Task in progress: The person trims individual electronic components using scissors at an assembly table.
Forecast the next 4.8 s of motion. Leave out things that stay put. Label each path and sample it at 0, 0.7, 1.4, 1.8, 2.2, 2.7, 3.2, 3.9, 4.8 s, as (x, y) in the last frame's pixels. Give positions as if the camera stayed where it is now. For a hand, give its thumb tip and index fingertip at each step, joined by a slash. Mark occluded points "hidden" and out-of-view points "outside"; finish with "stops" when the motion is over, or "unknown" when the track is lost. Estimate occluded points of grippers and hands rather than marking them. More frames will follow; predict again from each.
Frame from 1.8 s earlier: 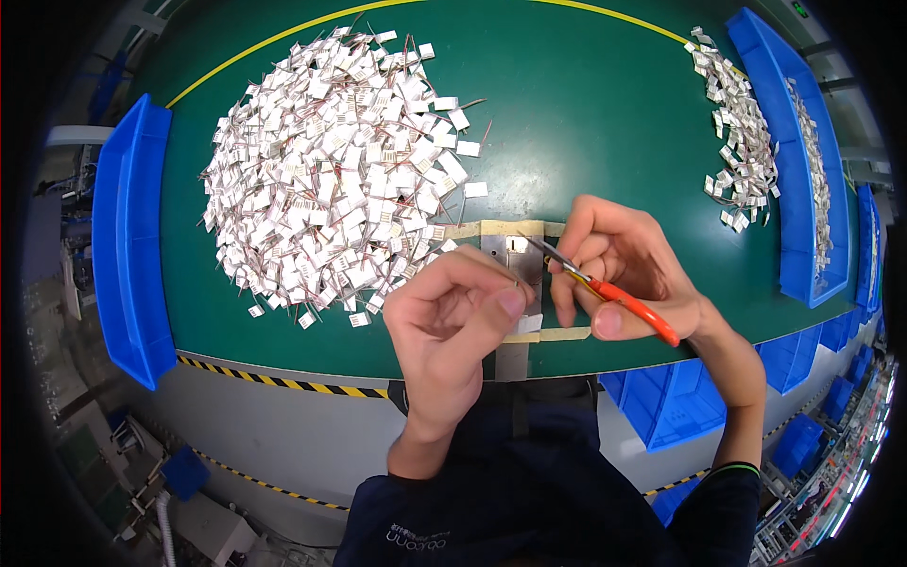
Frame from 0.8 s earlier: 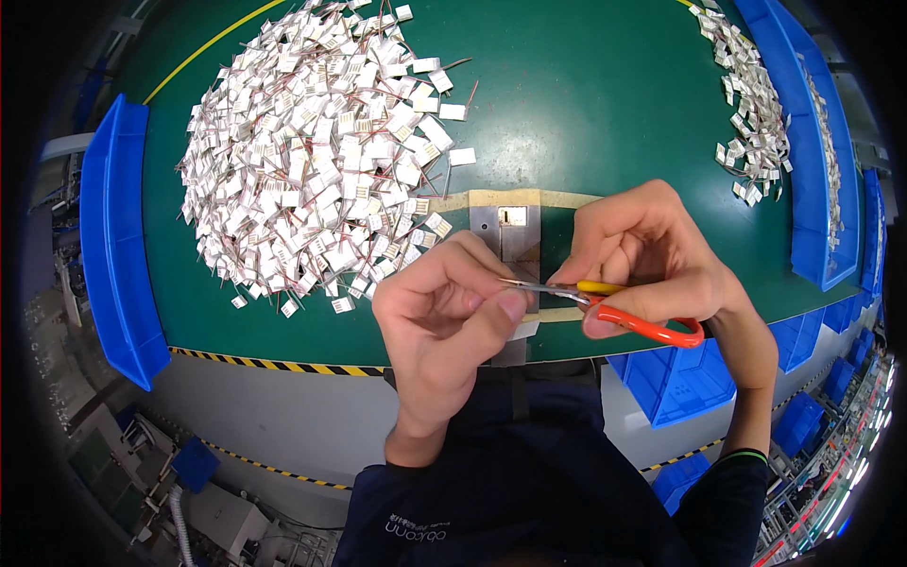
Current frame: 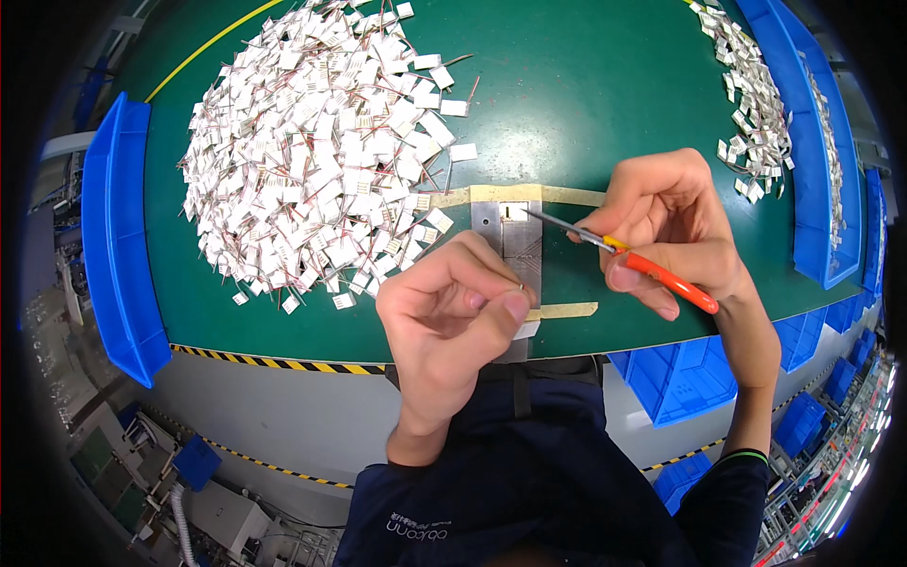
orange and yellow scissors: (621, 252) (589, 248) (814, 170) (840, 163) (806, 164) (574, 245) (552, 195) (533, 172) (543, 171)
white wired connector: hidden hidden hidden hidden hidden (522, 285) (515, 219) stops
white wired connector: hidden hidden hidden hidden (691, 175) (502, 361) (514, 302) (513, 300) (521, 301)
left hand: (520, 298)/(513, 301) (353, 238)/(343, 210) (339, 251)/(366, 283) (349, 248)/(379, 281) (413, 258)/(404, 259) (505, 332)/(524, 296) (493, 275)/(499, 241) (497, 281)/(498, 258) (489, 308)/(504, 268)
right hand: (621, 266)/(595, 244) (580, 268)/(582, 228) (796, 148)/(810, 131) (830, 140)/(838, 126) (782, 159)/(783, 126) (542, 281)/(531, 228) (531, 215)/(535, 180) (528, 198)/(524, 157) (543, 197)/(520, 139)

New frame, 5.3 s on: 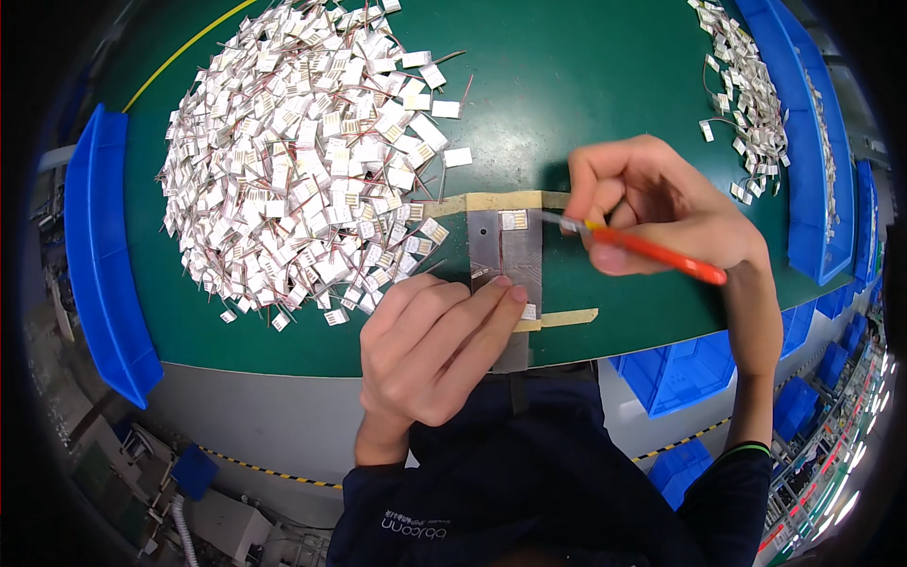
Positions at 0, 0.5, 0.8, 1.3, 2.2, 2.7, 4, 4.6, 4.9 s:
orange and yellow scissors: (602, 234) (588, 279) (579, 277) (582, 279) (581, 282) (594, 243) (572, 243) (565, 263) (567, 273)
white wired connector: (527, 312) (527, 312) (527, 312) (527, 312) (527, 312) (520, 319) (511, 266) (512, 292) (512, 304)
left hand: (488, 330)/(506, 286) (489, 328)/(508, 295) (487, 341)/(501, 293) (494, 330)/(502, 298) (497, 342)/(516, 301) (484, 329)/(498, 300) (490, 275)/(483, 253) (489, 278)/(487, 264) (490, 284)/(488, 271)
right hand: (602, 256)/(584, 228) (580, 289)/(575, 279) (575, 286)/(566, 273) (586, 290)/(574, 277) (580, 296)/(576, 278) (555, 309)/(562, 234) (532, 277)/(546, 202) (530, 301)/(540, 226) (527, 310)/(533, 239)

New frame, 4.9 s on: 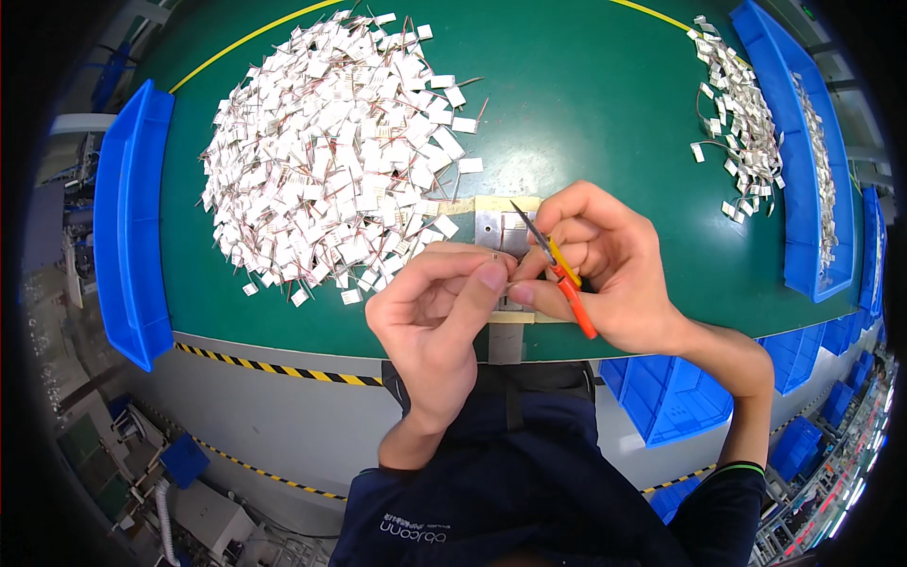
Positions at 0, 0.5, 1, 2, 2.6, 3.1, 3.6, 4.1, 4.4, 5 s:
orange and yellow scissors: (558, 266) (585, 291) (576, 306) (576, 303) (589, 245) (584, 230) (559, 223) (564, 249) (560, 245) (578, 239)
white wired connector: (513, 221) (513, 221) (513, 221) (513, 221) (513, 221) (513, 221) (525, 242) (539, 294) (536, 291) (523, 260)
white wired connector: (507, 288) (498, 317) (499, 327) (501, 327) hidden hidden hidden hidden hidden hidden
left hand: (490, 270)/(489, 259) (483, 290)/(477, 301) (490, 300)/(483, 303) (491, 298)/(486, 305) (432, 244)/(389, 220) (482, 263)/(481, 247) (477, 275)/(474, 265) (511, 307)/(504, 278) (517, 302)/(510, 278) (504, 270)/(496, 247)
right hand: (522, 298)/(530, 236) (558, 324)/(560, 282) (560, 325)/(553, 299) (570, 313)/(559, 294) (568, 268)/(569, 241) (563, 248)/(565, 224) (542, 242)/(544, 200) (551, 286)/(535, 239) (544, 288)/(530, 246) (541, 275)/(556, 206)

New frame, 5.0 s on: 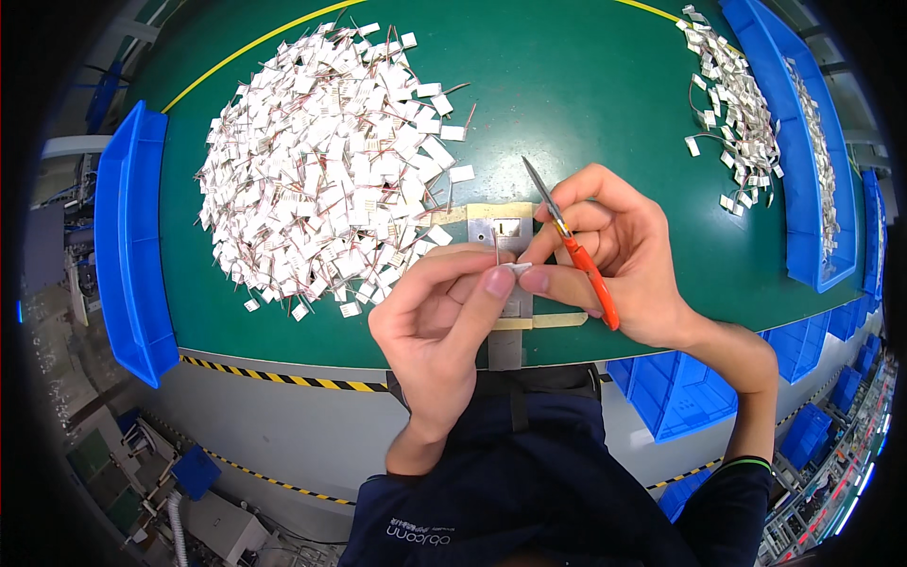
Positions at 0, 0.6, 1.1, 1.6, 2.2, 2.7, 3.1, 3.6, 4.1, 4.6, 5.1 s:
orange and yellow scissors: (571, 244) (560, 257) (554, 274) (575, 284) (576, 314) (577, 315) (582, 309) (586, 251) (572, 252) (573, 249) (572, 240)
white wired connector: (516, 268) (521, 286) (515, 304) (511, 326) (507, 341) (505, 344) (505, 345) (390, 345) (457, 271) stops
left hand: (497, 278)/(488, 256) (494, 284)/(492, 269) (494, 289)/(489, 279) (490, 300)/(484, 299) (496, 312)/(485, 315) (497, 313)/(486, 317) (498, 315)/(484, 320) (373, 328)/(358, 329) (411, 234)/(405, 210) (436, 222)/(435, 193) (423, 208)/(421, 190)
right hand: (535, 282)/(547, 211) (533, 301)/(536, 227) (528, 315)/(524, 248) (557, 318)/(541, 254) (585, 331)/(552, 304) (586, 323)/(551, 302) (588, 314)/(559, 299) (573, 272)/(558, 241) (558, 273)/(550, 245) (555, 270)/(547, 244) (555, 259)/(547, 230)

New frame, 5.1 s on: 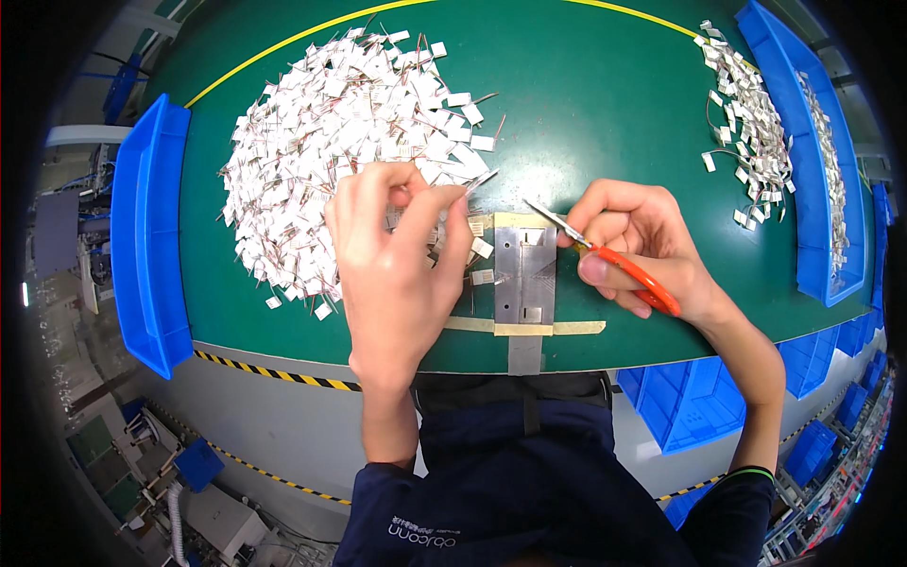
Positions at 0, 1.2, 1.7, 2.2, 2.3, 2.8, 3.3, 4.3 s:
orange and yellow scissors: (595, 251) (598, 266) (596, 271) (586, 207) (610, 176) (740, 144) (607, 291) (546, 201)
white wired connector: hidden hidden hidden hidden hidden hidden (561, 325) (532, 240)
left hand: (453, 214)/(452, 196) (537, 269)/(534, 254) (534, 274)/(531, 258) (384, 239)/(375, 214) (406, 246)/(414, 244) (463, 271)/(447, 277) (549, 341)/(552, 326) (512, 283)/(511, 267)
right hand: (579, 268)/(571, 240) (563, 296)/(578, 230) (561, 309)/(571, 242) (567, 229)/(573, 187) (593, 189)/(606, 153) (722, 142)/(744, 121) (578, 328)/(587, 273) (548, 232)/(543, 189)

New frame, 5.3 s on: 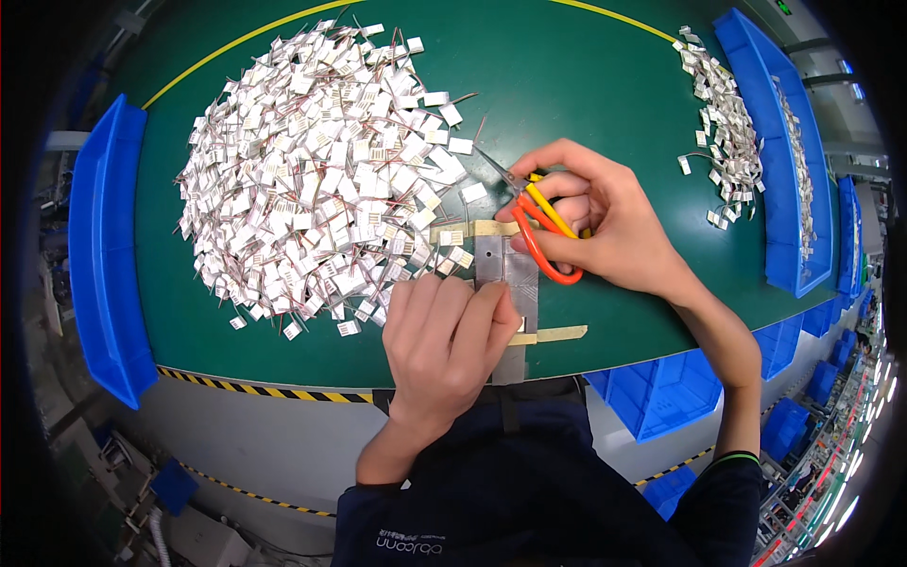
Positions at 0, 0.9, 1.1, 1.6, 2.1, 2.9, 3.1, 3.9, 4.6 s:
orange and yellow scissors: (524, 201) (575, 300) (571, 295) (569, 294) (570, 292) (571, 251) (573, 257) (565, 288) (587, 310)
white wired connector: (519, 325) (516, 321) (516, 321) (516, 321) (517, 321) (521, 277) (528, 284) (532, 314) (528, 339)
left hand: (495, 294)/(491, 287) (483, 312)/(485, 304) (481, 311)/(485, 305) (489, 314)/(490, 309) (493, 324)/(493, 317) (497, 290)/(487, 268) (499, 288)/(493, 268) (510, 298)/(506, 282) (505, 316)/(500, 307)
right hand: (537, 231)/(524, 178) (574, 310)/(573, 295) (571, 311)/(574, 295) (566, 308)/(562, 293) (572, 308)/(567, 289) (535, 290)/(549, 216) (539, 295)/(551, 220) (541, 329)/(539, 256) (584, 334)/(571, 299)

